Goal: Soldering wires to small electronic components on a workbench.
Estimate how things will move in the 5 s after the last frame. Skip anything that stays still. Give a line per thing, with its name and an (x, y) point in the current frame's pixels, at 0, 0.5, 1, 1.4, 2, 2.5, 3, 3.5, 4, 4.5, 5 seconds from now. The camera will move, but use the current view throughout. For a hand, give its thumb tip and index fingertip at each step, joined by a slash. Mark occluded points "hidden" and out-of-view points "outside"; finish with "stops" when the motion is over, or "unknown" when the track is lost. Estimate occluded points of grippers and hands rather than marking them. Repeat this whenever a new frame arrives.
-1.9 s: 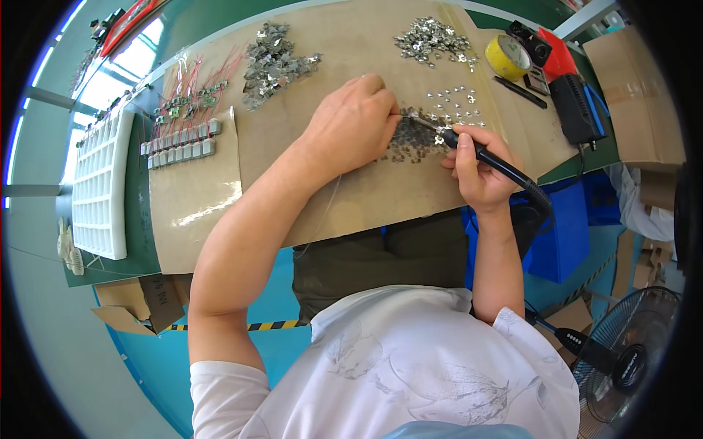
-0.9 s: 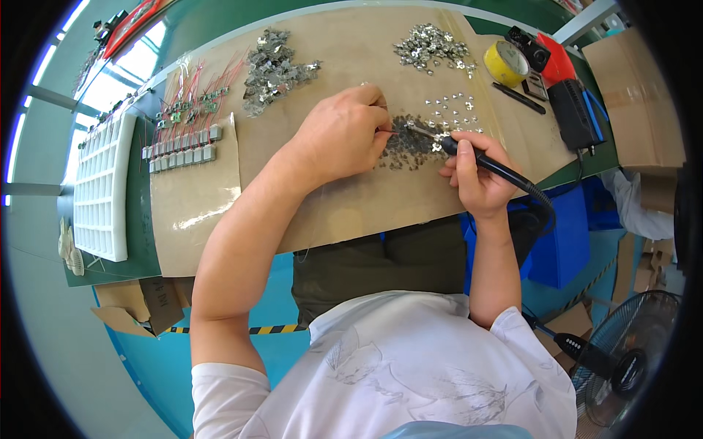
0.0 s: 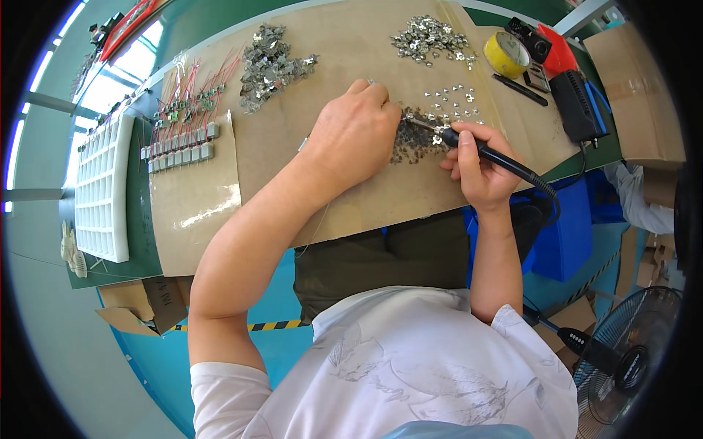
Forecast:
black soldering iron: (475, 148) (475, 148) (474, 150) (484, 146) (526, 94) (383, 34) (339, 43) (417, 50) (417, 76) (427, 63) (439, 52)
small motor with wired circuit board: (304, 144) (305, 144) (304, 144) (307, 143) (309, 143) (314, 142) (323, 139) (311, 139) (325, 127) (343, 113) outside
left hand: (392, 123)/(389, 119) (393, 123)/(390, 119) (392, 123)/(391, 119) (392, 124)/(390, 120) (389, 129)/(388, 127) (393, 130)/(393, 123) (402, 130)/(401, 121) (393, 126)/(391, 123) (388, 127)/(388, 122) (329, 114)/(302, 115) outside
right hand: (460, 134)/(455, 125) (460, 134)/(455, 126) (459, 137)/(454, 130) (469, 131)/(466, 121) (512, 73)/(514, 51) (359, 41)/(343, 27) (331, 50)/(310, 41) (397, 59)/(383, 35) (406, 83)/(389, 62) (409, 69)/(400, 46) (417, 56)/(415, 32)

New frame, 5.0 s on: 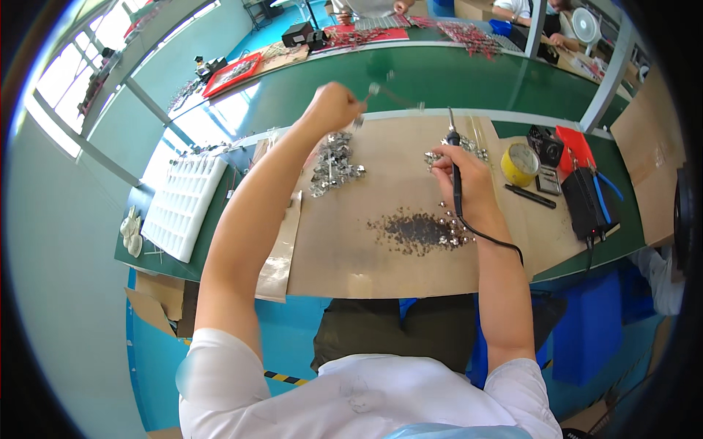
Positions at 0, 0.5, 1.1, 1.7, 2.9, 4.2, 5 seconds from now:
black soldering iron: (456, 167) (441, 179) (432, 188) (435, 188) (432, 193) (461, 234) (460, 235)
small motor with wired circuit board: hidden hidden hidden (265, 196) (390, 261) stops
small square metal contact plate: (431, 158) hidden hidden hidden hidden (381, 211) (381, 211)
left hand: (363, 112)/(354, 109) (357, 208)/(351, 207) (285, 215)/(275, 211) (273, 192)/(264, 196) (390, 181)/(385, 183) (398, 206)/(396, 201) (400, 207)/(398, 204)
right hand: (440, 170)/(437, 151) (429, 188)/(420, 168) (423, 199)/(412, 181) (426, 197)/(414, 180) (421, 205)/(408, 188) (448, 226)/(448, 217) (447, 227)/(446, 217)

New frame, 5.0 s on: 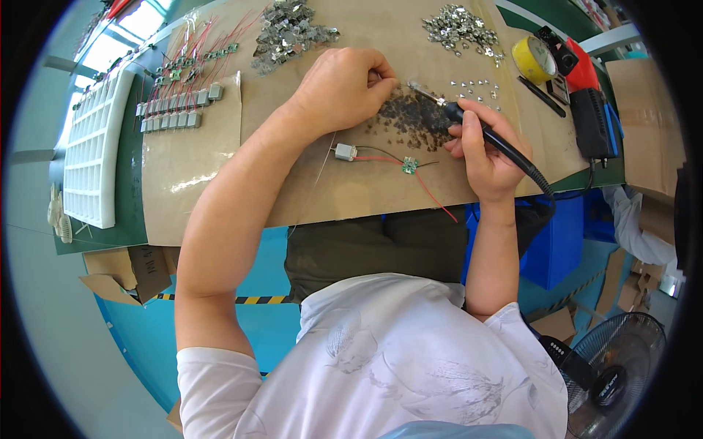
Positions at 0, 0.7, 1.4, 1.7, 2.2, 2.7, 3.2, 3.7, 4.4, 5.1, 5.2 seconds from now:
black soldering iron: (481, 128) (480, 126) (481, 128) (490, 131) (467, 158) (459, 119) (435, 133) (493, 125) (478, 130) (481, 130) (485, 129)
small motor with wired circuit board: (393, 161) (393, 161) (393, 161) (393, 161) (393, 161) (380, 132) (379, 115) (394, 120) (397, 112) stops
left hand: (389, 84)/(384, 80) (390, 82)/(386, 76) (393, 82)/(388, 77) (394, 78)/(388, 73) (379, 48)/(389, 52) (400, 111)/(403, 105) (393, 87)/(385, 84) (389, 89)/(383, 83) (391, 83)/(385, 79) stops
right hand: (464, 116)/(461, 102) (462, 114)/(460, 101) (463, 115)/(460, 102) (477, 120)/(473, 103) (439, 165)/(443, 138) (425, 117)/(433, 87) (409, 127)/(416, 99) (473, 120)/(481, 93) (461, 117)/(459, 103) (461, 118)/(460, 104) unknown

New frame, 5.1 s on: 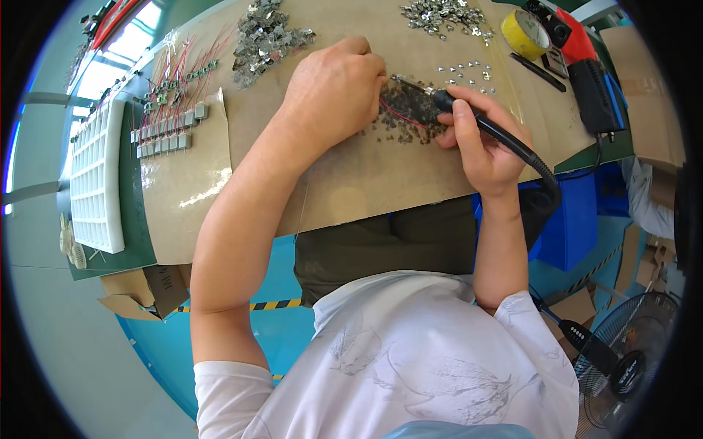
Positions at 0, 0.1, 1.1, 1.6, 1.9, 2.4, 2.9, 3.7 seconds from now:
black soldering iron: (475, 117) (479, 116) (538, 98) (467, 83) (463, 85) (447, 94) stops
small motor with wired circuit board: (389, 109) (389, 110) (387, 114) (390, 113) (396, 114) (393, 115) (392, 112) (337, 107)
small square metal contact plate: (395, 79) (395, 79) (395, 79) (395, 79) (395, 79) (395, 79) (395, 79) (343, 57)
left hand: (378, 78)/(374, 78) (379, 78)/(374, 77) (376, 81)/(371, 82) (379, 82)/(376, 82) (381, 83)/(376, 81) (380, 81)/(375, 80) (381, 82)/(377, 80) (342, 72)/(327, 71)

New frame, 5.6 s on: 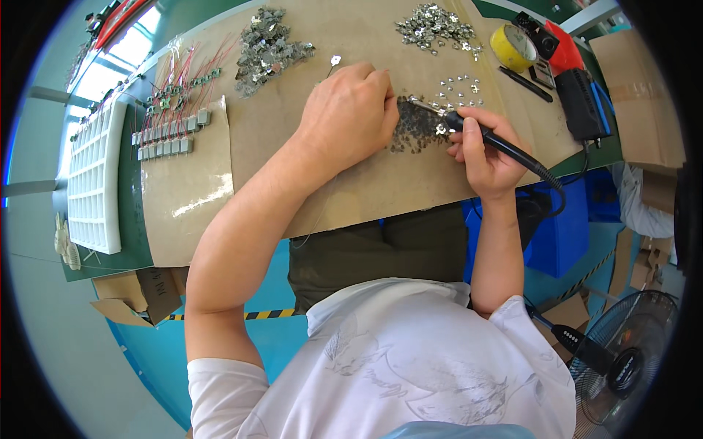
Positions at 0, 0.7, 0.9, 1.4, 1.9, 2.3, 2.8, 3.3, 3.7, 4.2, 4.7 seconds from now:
small motor with wired circuit board: (327, 77) (326, 75) (326, 76) (318, 85) (318, 86) (317, 89) (371, 74) hidden hidden hidden hidden
small square metal contact plate: (335, 60) (335, 59) (334, 58) (333, 60) (334, 60) (333, 61) (334, 60) (334, 59) (334, 58) (347, 62) (361, 66)
left hand: (388, 99)/(379, 97) (391, 98)/(382, 96) (391, 98)/(382, 96) (392, 98)/(383, 95) (393, 98)/(384, 96) (392, 99)/(386, 96) (367, 66)/(370, 63) (362, 84)/(362, 78) (376, 80)/(367, 79) (384, 88)/(380, 84) (393, 103)/(389, 99)

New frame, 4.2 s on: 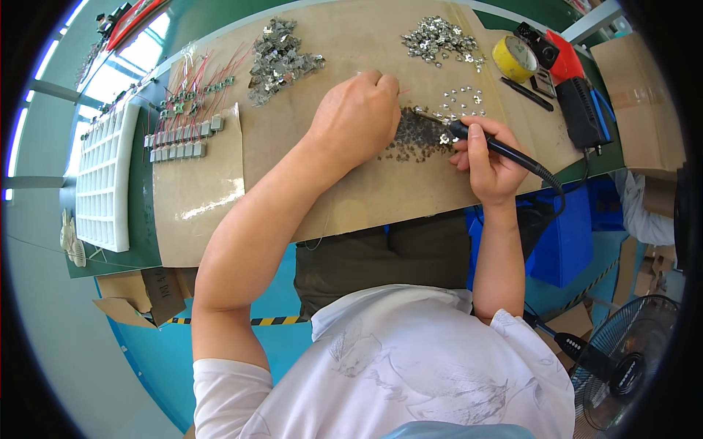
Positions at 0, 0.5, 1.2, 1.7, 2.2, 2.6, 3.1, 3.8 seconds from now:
black soldering iron: (487, 142) (487, 140) (487, 141) (491, 143) (523, 102) (425, 39) (360, 33) (447, 73)
small square metal contact plate: (356, 75) (369, 79) stops
left hand: (390, 100)/(387, 96) (399, 115)/(395, 111) (398, 115)/(394, 111) (399, 117)/(394, 112) (396, 124)/(394, 120) (399, 124)/(399, 119) (402, 127)/(401, 120) (395, 125)/(395, 122)
right hand: (470, 128)/(463, 121) (470, 127)/(465, 120) (470, 128)/(465, 120) (472, 128)/(468, 120) (514, 86)/(514, 67) (400, 37)/(382, 26) (339, 48)/(326, 32) (427, 73)/(416, 55)

